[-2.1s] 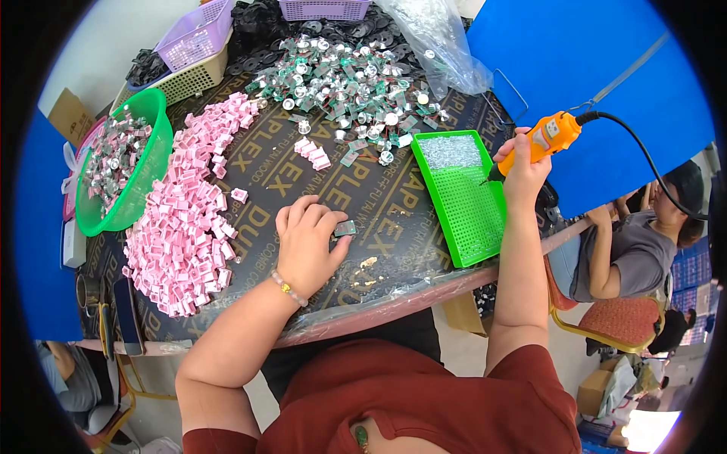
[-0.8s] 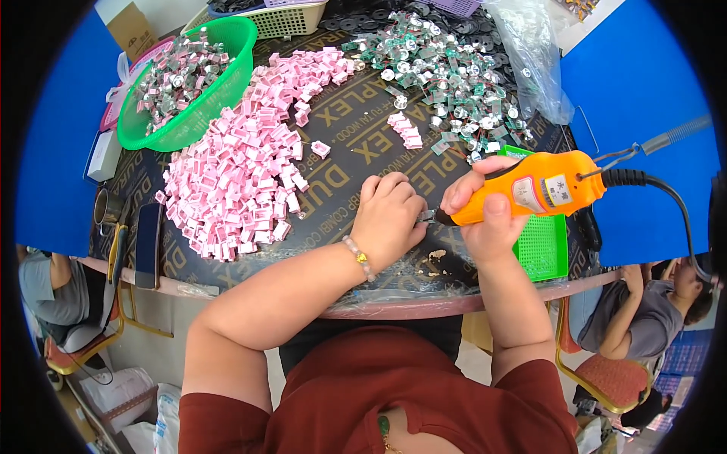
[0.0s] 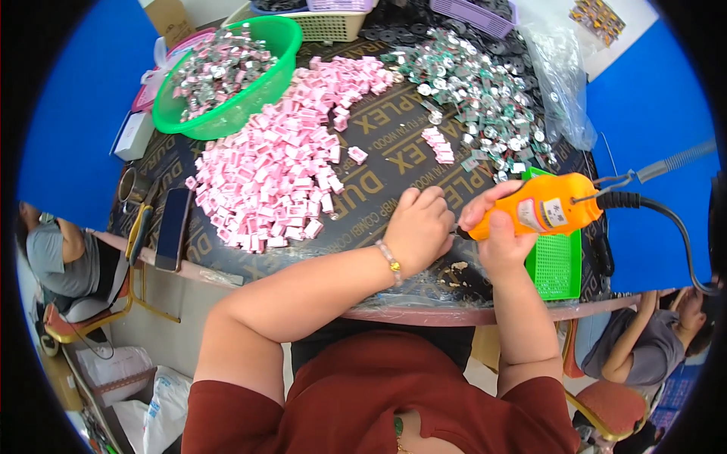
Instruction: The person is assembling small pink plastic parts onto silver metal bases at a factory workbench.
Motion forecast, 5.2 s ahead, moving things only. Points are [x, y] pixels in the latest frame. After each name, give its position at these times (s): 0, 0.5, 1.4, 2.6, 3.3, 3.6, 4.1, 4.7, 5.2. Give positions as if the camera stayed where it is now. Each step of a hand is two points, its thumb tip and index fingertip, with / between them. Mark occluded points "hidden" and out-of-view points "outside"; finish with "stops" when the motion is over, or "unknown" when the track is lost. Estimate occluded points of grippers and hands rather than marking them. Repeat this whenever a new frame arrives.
orange electric screwdriver: [534, 209] [625, 265] [629, 209] [637, 253] [610, 218] [569, 196] [559, 211] [543, 198] [523, 172]
small circuit board assembly with pink housing: [453, 229] [273, 38] hidden hidden hidden hidden hidden hidden hidden
small circuit board with silver reflector: hidden hidden [471, 184] hidden [448, 211] [441, 218] [439, 220] stops
left hand: [449, 237]/[447, 222] [286, 46]/[274, 28] [455, 188]/[460, 184] [444, 174]/[445, 166] [442, 216]/[445, 207] [436, 224]/[439, 213] [432, 229]/[437, 217] stops
right hand: [490, 212]/[493, 189] [629, 272]/[621, 222] [618, 195]/[618, 191] [634, 244]/[631, 222] [601, 218]/[584, 172] [551, 188]/[543, 160] [549, 214]/[537, 174] [526, 200]/[517, 164] [484, 172]/[483, 155]

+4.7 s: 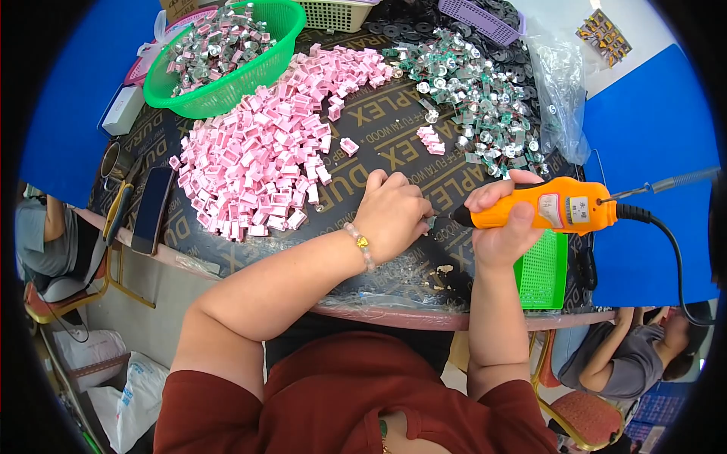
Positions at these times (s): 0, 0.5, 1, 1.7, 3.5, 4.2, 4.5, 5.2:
orange electric screwdriver: [541, 207] [522, 178] [616, 207] [608, 212] [552, 234] [545, 225] [538, 220] [535, 218]
right hand: [525, 207]/[516, 170] [483, 174]/[482, 157] [601, 190]/[599, 181] [600, 197]/[597, 196] [546, 242]/[526, 194] [533, 235]/[517, 189] [521, 226]/[509, 184] [511, 220]/[509, 183]

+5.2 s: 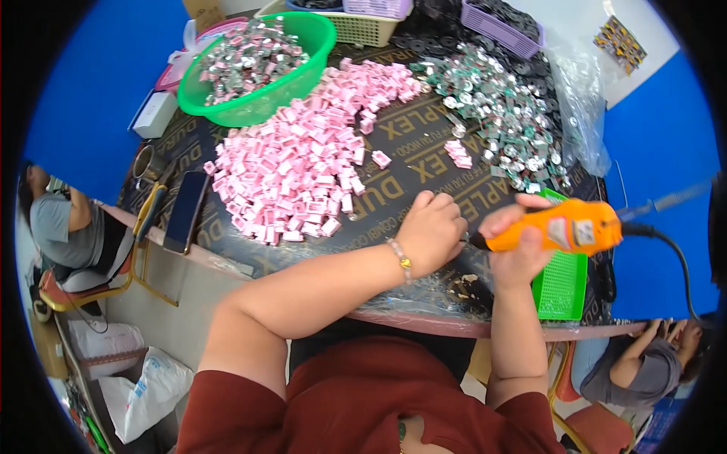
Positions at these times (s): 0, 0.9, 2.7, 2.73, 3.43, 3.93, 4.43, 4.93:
orange electric screwdriver: [553, 228] [630, 296] [635, 243] [639, 247] [580, 232] [582, 240] [580, 240] [566, 238]
small circuit board with silver reflector: hidden hidden [441, 213] [440, 213] [447, 223] [454, 246] [451, 243] [448, 243]
small pink plastic housing: [463, 162] [466, 175] [456, 243] [456, 243] [456, 243] hidden hidden hidden
left hand: [456, 246]/[457, 233] [462, 181]/[464, 170] [452, 208]/[451, 197] [451, 208]/[448, 199] [445, 235]/[450, 219] [450, 255]/[454, 241] [451, 252]/[450, 239] [446, 250]/[446, 240]
right hand: [531, 230]/[530, 195] [630, 299]/[629, 262] [629, 230]/[628, 224] [633, 231]/[632, 225] [558, 228]/[558, 197] [566, 240]/[560, 203] [566, 243]/[559, 202] [549, 242]/[544, 200]

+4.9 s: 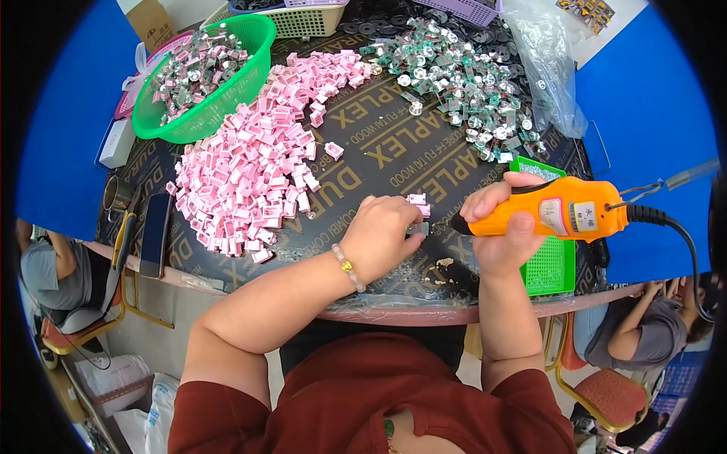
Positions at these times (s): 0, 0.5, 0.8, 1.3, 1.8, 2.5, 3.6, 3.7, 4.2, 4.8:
orange electric screwdriver: [544, 211] [535, 201] [520, 187] [595, 213] [616, 203] [629, 243] [528, 220] [520, 219] [543, 226] [620, 263]
left hand: [417, 237]/[415, 225] [420, 238]/[415, 225] [418, 237]/[412, 225] [413, 239]/[414, 226] [417, 247]/[421, 226] [418, 245]/[422, 231] [423, 246]/[423, 233] [422, 246]/[420, 234] [416, 247]/[415, 234] [413, 107]/[415, 97]
right hand: [523, 218]/[514, 171] [502, 206]/[499, 166] [474, 196]/[472, 167] [566, 212]/[558, 164] [604, 188]/[605, 185] [625, 241]/[614, 198] [491, 233]/[484, 190] [476, 231]/[472, 195] [523, 242]/[509, 183] [626, 269]/[618, 225]

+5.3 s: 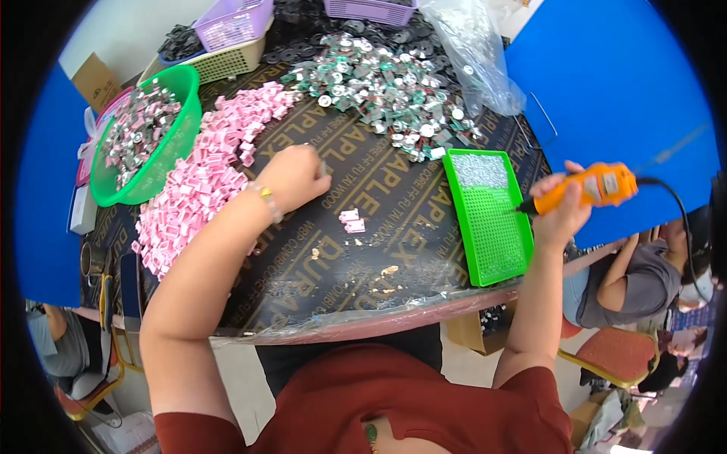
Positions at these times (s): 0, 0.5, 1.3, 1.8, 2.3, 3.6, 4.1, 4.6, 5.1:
orange electric screwdriver: [584, 188] [562, 163] [587, 196] [481, 185] [484, 197] [486, 194] [489, 196] [482, 195] [458, 189]
small circuit board with silver reflector: [323, 169] [306, 200] [332, 204] [333, 201] [340, 212] [362, 222] [363, 226] [362, 231] [361, 233]
left hand: [323, 180]/[311, 179] [302, 191]/[310, 185] [322, 199]/[318, 197] [327, 200]/[325, 192] [339, 213]/[335, 202] [363, 237]/[355, 227] [364, 242]/[357, 231] [357, 241]/[361, 225] [356, 242]/[355, 228]
right hand: [574, 181]/[569, 164] [544, 155]/[543, 149] [593, 197]/[568, 152] [463, 192]/[448, 154] [468, 210]/[453, 163] [471, 205]/[457, 161] [481, 204]/[458, 161] [468, 206]/[446, 163] [433, 201]/[422, 156]

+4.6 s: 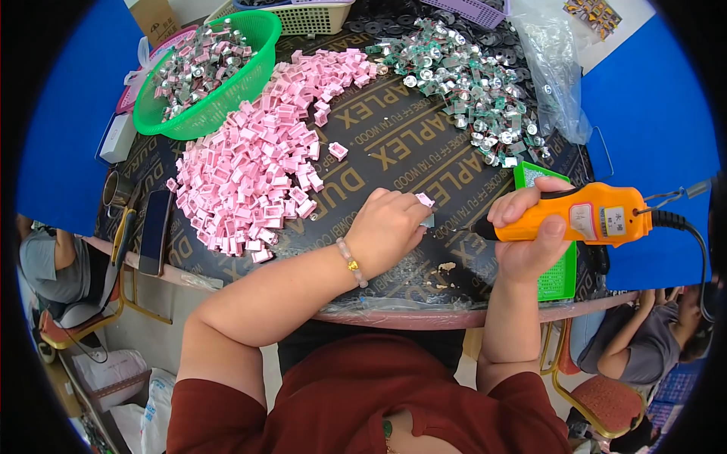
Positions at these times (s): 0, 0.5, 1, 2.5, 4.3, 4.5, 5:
orange electric screwdriver: [571, 217] [553, 205] [544, 203] [619, 189] [534, 206] [531, 205] [523, 208]
small circuit board with silver reflector: [427, 220] [424, 223] [426, 228] [426, 229] [430, 231] [429, 231] [435, 233]
right hand: [563, 224]/[541, 176] [534, 210]/[522, 164] [521, 205]/[509, 164] [604, 175]/[603, 172] [494, 214]/[488, 175] [487, 214]/[485, 176] [479, 213]/[483, 180]

